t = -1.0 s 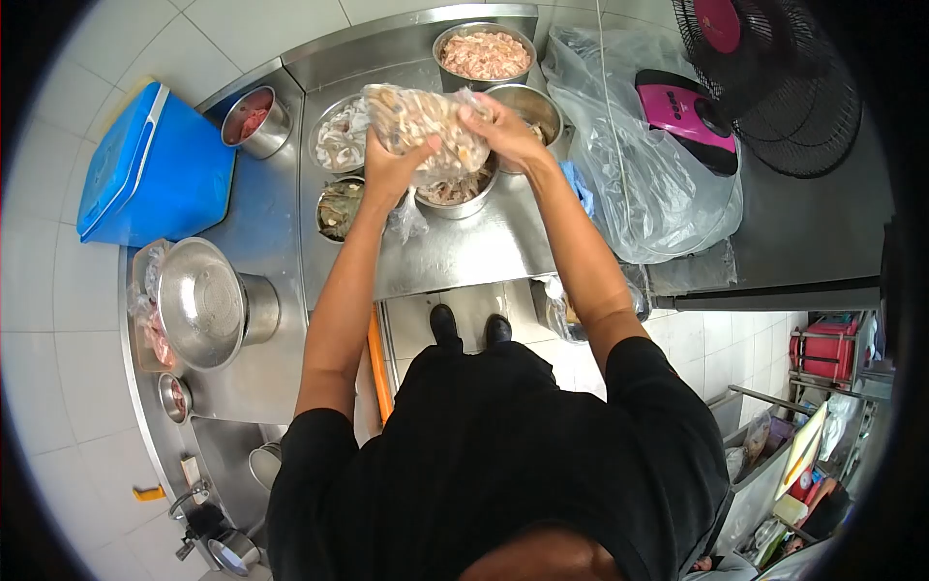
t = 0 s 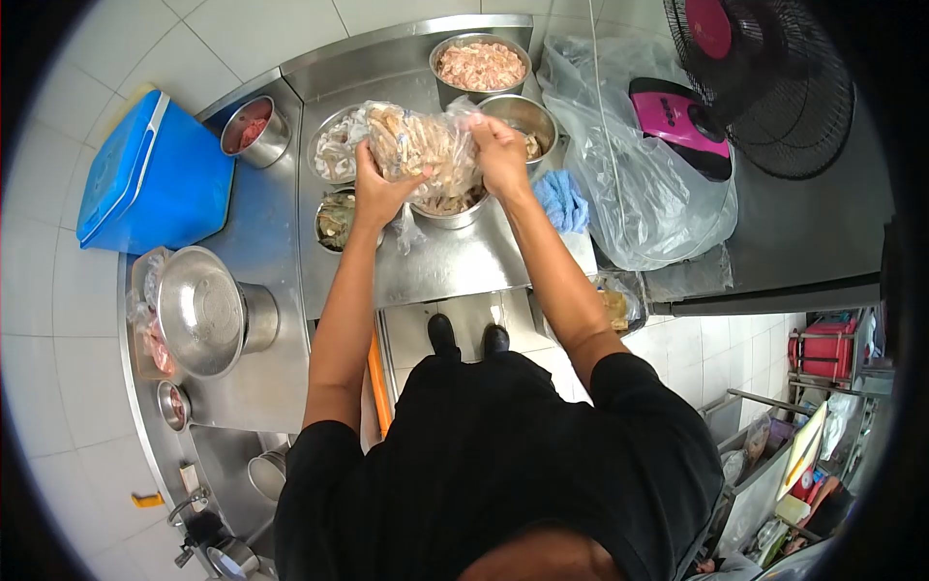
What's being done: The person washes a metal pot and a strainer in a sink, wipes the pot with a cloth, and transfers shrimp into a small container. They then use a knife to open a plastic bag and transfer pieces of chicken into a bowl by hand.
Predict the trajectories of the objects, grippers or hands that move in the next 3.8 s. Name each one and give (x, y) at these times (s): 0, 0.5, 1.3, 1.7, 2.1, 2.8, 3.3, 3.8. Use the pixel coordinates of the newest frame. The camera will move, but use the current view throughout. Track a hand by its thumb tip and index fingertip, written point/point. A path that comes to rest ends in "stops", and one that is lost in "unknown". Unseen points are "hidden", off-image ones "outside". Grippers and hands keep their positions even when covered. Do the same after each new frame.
clear plastic bag of chicken pieces: (415, 142) (420, 149) (417, 136) (420, 132) (420, 150) (416, 150) (421, 150) (429, 160)
left hand: (431, 168)/(389, 135) (430, 163)/(391, 138) (431, 161)/(386, 129) (436, 161)/(389, 125) (428, 176)/(387, 136) (432, 176)/(386, 138) (436, 173)/(391, 141) (435, 187)/(392, 145)
right hand: (468, 122)/(456, 125) (475, 122)/(457, 128) (430, 179)/(445, 125) (457, 144)/(457, 126) (454, 171)/(448, 145) (454, 179)/(437, 144) (451, 183)/(443, 160) (466, 169)/(454, 154)

